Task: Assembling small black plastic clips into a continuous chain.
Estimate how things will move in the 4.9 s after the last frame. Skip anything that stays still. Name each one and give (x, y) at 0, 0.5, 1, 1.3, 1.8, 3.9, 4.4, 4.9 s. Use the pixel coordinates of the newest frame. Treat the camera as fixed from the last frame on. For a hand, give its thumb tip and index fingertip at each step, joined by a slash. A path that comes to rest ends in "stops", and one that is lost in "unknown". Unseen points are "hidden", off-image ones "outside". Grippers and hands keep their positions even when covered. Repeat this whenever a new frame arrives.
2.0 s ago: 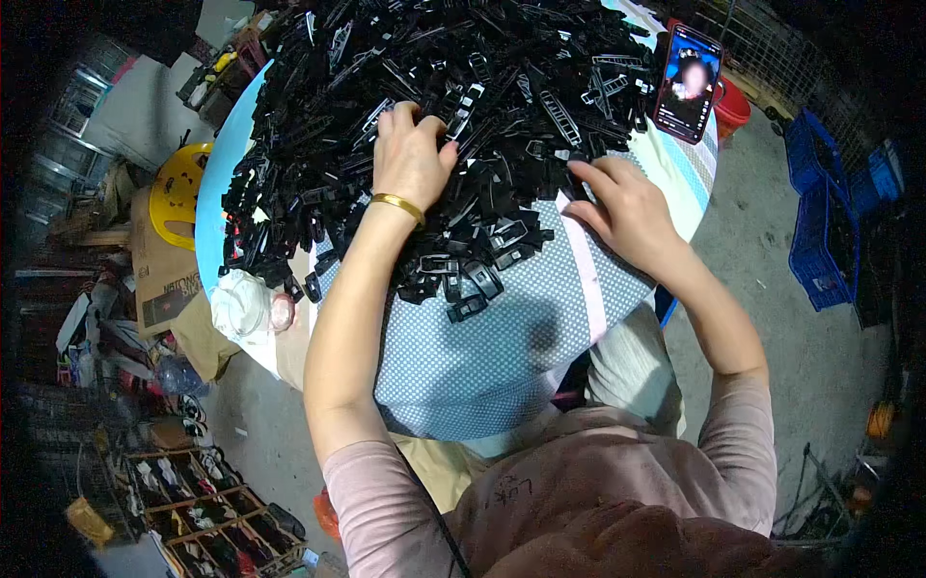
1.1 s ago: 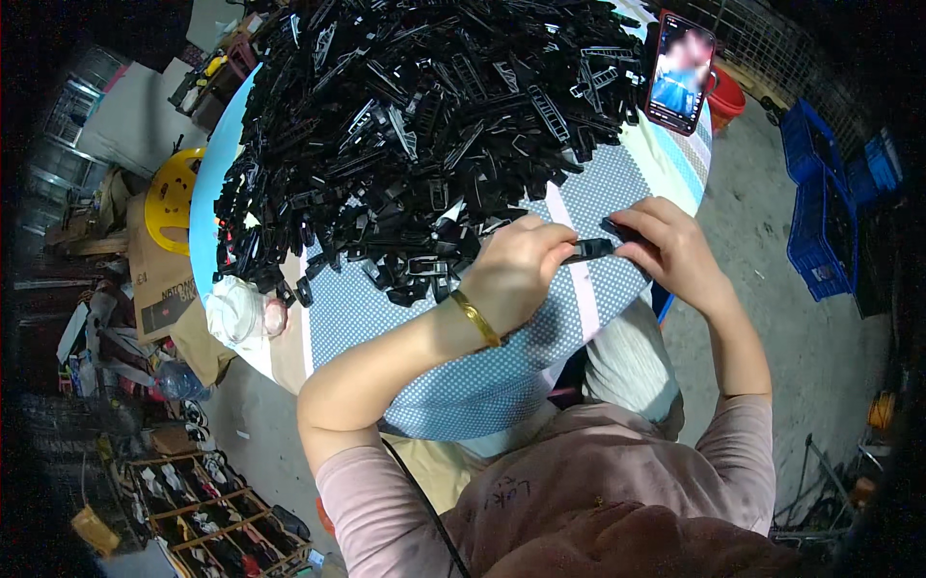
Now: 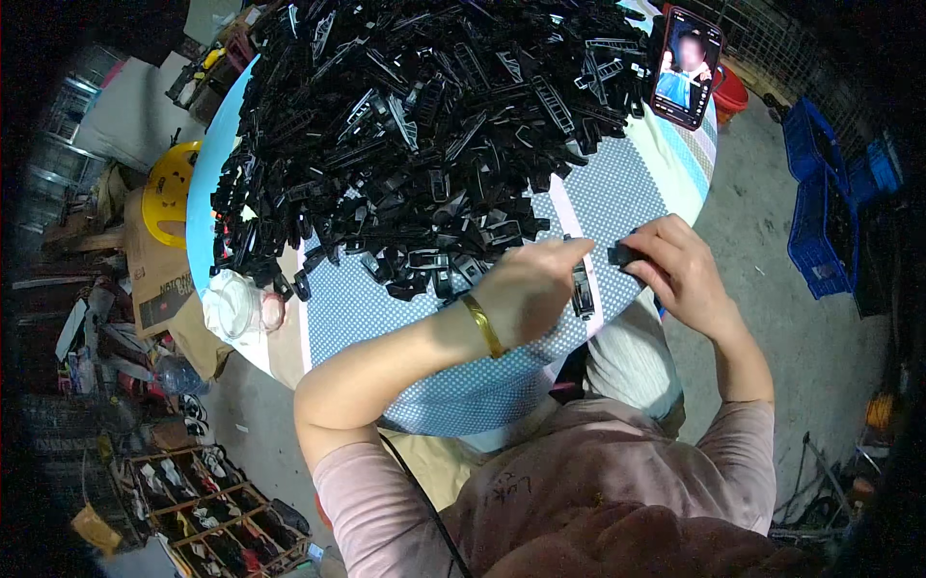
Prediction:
long black plastic clip body: (582, 288) (596, 275) (600, 299) hidden hidden hidden hidden hidden
small black plastic cap: (624, 254) (628, 272) (611, 299) hidden hidden hidden hidden hidden
long black plastic clip body: hidden hidden hidden hidden (469, 117) (586, 362) hidden hidden
long black plastic clip body: hidden hidden hidden hidden hidden hidden (385, 122) (570, 234)
small black plastic cap: hidden hidden hidden hidden hidden (545, 202) (542, 206) (594, 204)
left hand: (578, 276)/(592, 244) (578, 289)/(572, 270) (591, 307)/(580, 285) (457, 140)/(440, 129) (459, 147)/(438, 145) (451, 158)/(432, 126) (384, 148)/(376, 134) (544, 238)/(563, 197)
right hand: (633, 268)/(632, 244) (633, 291)/(633, 260) (611, 321)/(612, 291) (596, 334)/(588, 301) (562, 230)/(546, 203) (606, 365)/(602, 337) (538, 258)/(541, 236) (592, 223)/(591, 186)

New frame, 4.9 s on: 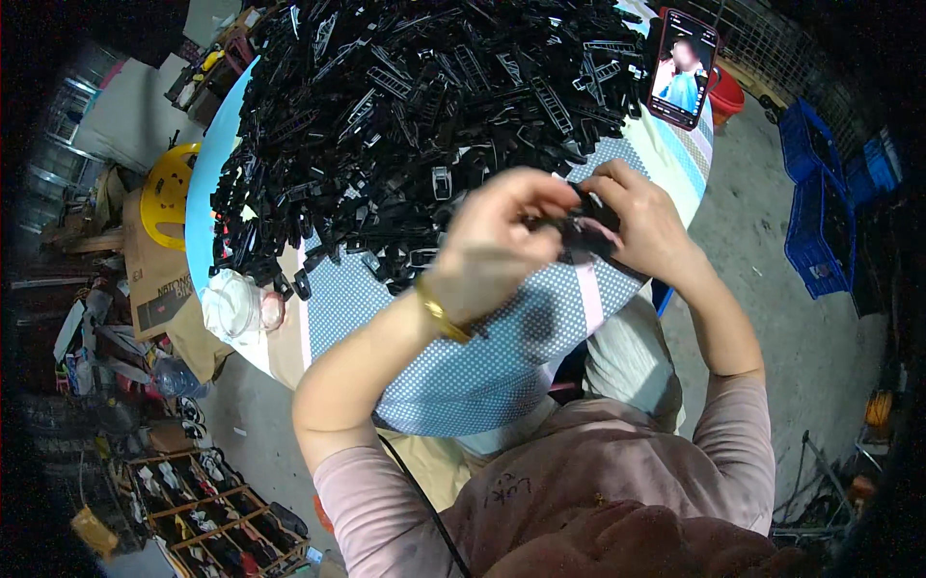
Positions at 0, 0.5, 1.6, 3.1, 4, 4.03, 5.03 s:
long black plastic clip body: (567, 231) (591, 272) (585, 262) hidden hidden hidden hidden
small black plastic cap: (590, 202) (595, 177) (613, 247) hidden hidden hidden hidden
long black plastic clip body: hidden hidden hidden (477, 112) (571, 273) (571, 272) (594, 282)
small black plastic cap: hidden hidden (600, 179) (600, 206) (617, 258) (619, 256) (613, 283)
left hand: (542, 236)/(560, 195) (571, 288)/(591, 252) (571, 278)/(566, 256) (495, 136)/(485, 118) (576, 278)/(587, 243) (573, 275)/(589, 242) (576, 302)/(570, 277)
right hand: (589, 221)/(587, 184) (610, 189)/(594, 157) (624, 260)/(619, 232) (617, 220)/(611, 202) (624, 277)/(626, 251) (626, 275)/(629, 249) (600, 208)/(600, 192)

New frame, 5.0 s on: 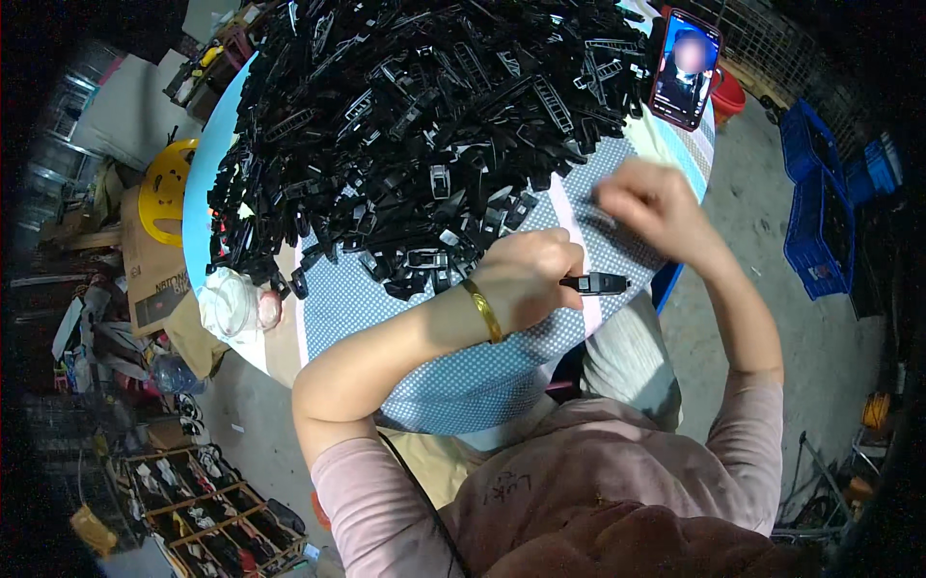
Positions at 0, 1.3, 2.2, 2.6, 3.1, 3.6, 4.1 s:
long black plastic clip body: hidden (598, 252) (578, 257) (587, 247) (592, 255) (588, 285) (588, 306)
small black plastic cap: hidden (589, 153) (621, 229) (612, 241) (602, 254) hidden hidden
left hand: (576, 303)/(570, 277) (581, 274)/(590, 241) (563, 265)/(596, 253) (573, 259)/(571, 233) (570, 271)/(560, 254) (579, 284)/(577, 256) (569, 262)/(567, 238)
right hand: (602, 208)/(601, 192) (598, 164)/(594, 144) (633, 225)/(628, 211) (618, 261)/(613, 230) (596, 269)/(595, 239) (616, 146)/(615, 122) (605, 234)/(599, 197)

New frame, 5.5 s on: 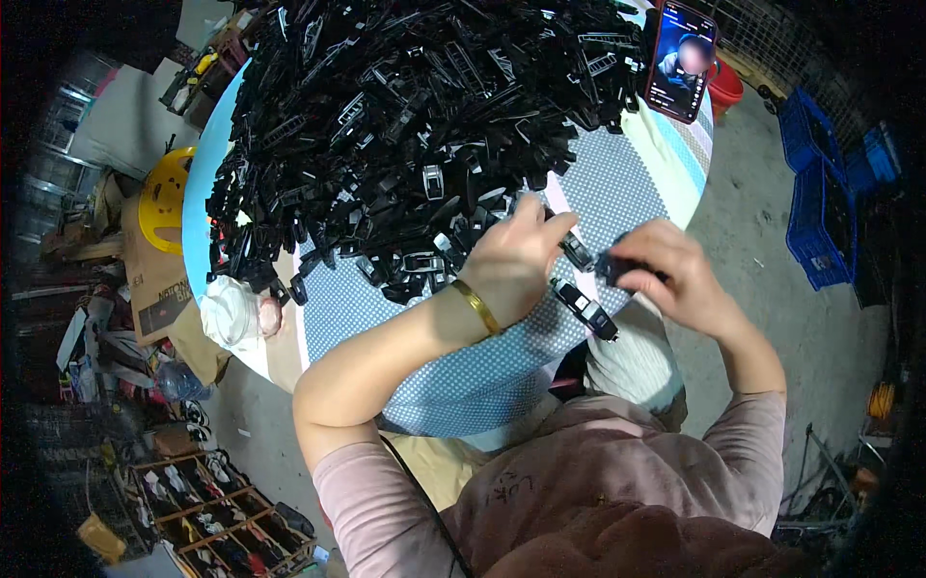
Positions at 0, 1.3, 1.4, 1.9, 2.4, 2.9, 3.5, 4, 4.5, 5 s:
long black plastic clip body: (570, 244) (582, 254) (588, 258) (588, 258) (592, 261) (598, 286) stops
small black plastic cap: (615, 267) (600, 256) (609, 258) (626, 251) (611, 265) (615, 293) hidden hidden hidden hidden
long black plastic clip body: hidden hidden hidden hidden hidden hidden (581, 228) (585, 246) (580, 247) (577, 232)
small black plastic cap: hidden hidden hidden hidden hidden hidden hidden hidden (604, 175) (629, 215)
left hand: (559, 254)/(567, 223) (574, 273)/(560, 256) (578, 275)/(563, 258) (574, 275)/(563, 259) (579, 278)/(568, 262) (574, 304)/(572, 280) (572, 243)/(565, 209) (572, 270)/(584, 233) (574, 264)/(573, 217) (570, 258)/(587, 236)
right hand: (619, 291)/(616, 258) (599, 273)/(599, 242) (607, 276)/(607, 248) (630, 271)/(633, 240) (611, 281)/(614, 248) (533, 112)/(520, 86) (607, 240)/(602, 218) (608, 138)/(608, 116) (630, 193)/(606, 164) (637, 226)/(651, 217)

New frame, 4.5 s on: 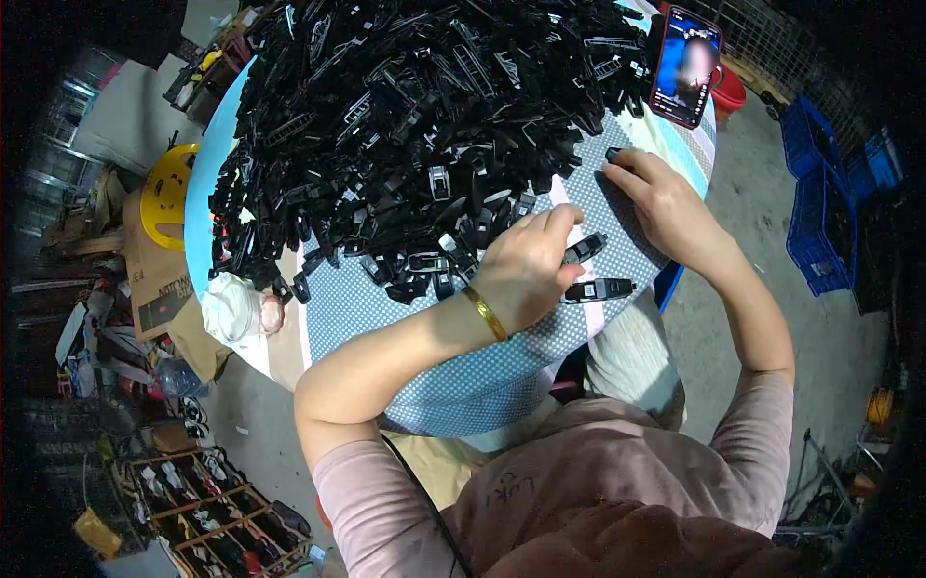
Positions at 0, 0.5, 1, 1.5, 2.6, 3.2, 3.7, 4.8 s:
long black plastic clip body: (583, 250) (580, 236) (569, 251) (586, 262) (589, 254) (600, 274) (593, 274) (593, 274)
small black plastic cap: (608, 179) (632, 219) (626, 255) (607, 239) (608, 253) (618, 274) hidden hidden
long black plastic clip body: hidden hidden hidden hidden hidden (592, 79) (586, 242) (586, 253)
small black plastic cap: (616, 155) (625, 156) (625, 156) (625, 156) (625, 156) (625, 156) (625, 156) (618, 272)
left hand: (577, 267)/(576, 220) (573, 261)/(591, 239) (559, 252)/(565, 230) (569, 270)/(569, 252) (576, 272)/(565, 253) (586, 289)/(580, 263) (567, 256)/(578, 231) (569, 261)/(569, 239)
right hand: (633, 197)/(610, 169) (640, 230)/(653, 221) (634, 281)/(641, 267) (629, 263)/(616, 246) (600, 274)/(598, 245) (578, 91)/(586, 56) (606, 236)/(603, 213) (622, 286)/(621, 253)

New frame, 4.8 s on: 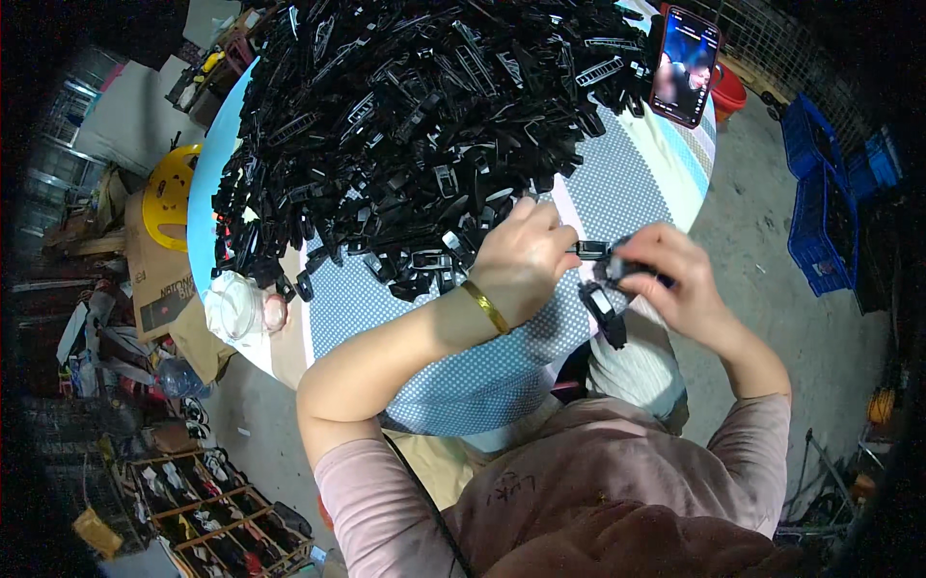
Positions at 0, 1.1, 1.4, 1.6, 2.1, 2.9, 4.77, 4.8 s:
long black plastic clip body: (587, 250) (611, 310) (608, 328) hidden hidden hidden hidden hidden
small black plastic cap: (619, 269) (631, 315) hidden hidden hidden hidden hidden hidden
long black plastic clip body: hidden hidden (586, 72) (591, 112) (593, 246) (575, 264) (605, 323) (611, 326)
small black plastic cap: hidden hidden hidden hidden (596, 126) (611, 218) hidden hidden
left hand: (571, 259)/(571, 237) (591, 326)/(594, 299) (600, 300)/(604, 264) (578, 252)/(599, 201) (577, 270)/(580, 241) (564, 259)/(594, 238) (591, 327)/(581, 298) (592, 322)/(582, 297)
right hand: (623, 283)/(622, 250) (583, 94)/(589, 62) (577, 91)/(582, 51) (602, 220)/(586, 197) (599, 137)/(597, 117) (629, 223)/(618, 195) (506, 71)/(518, 36) (507, 71)/(519, 37)

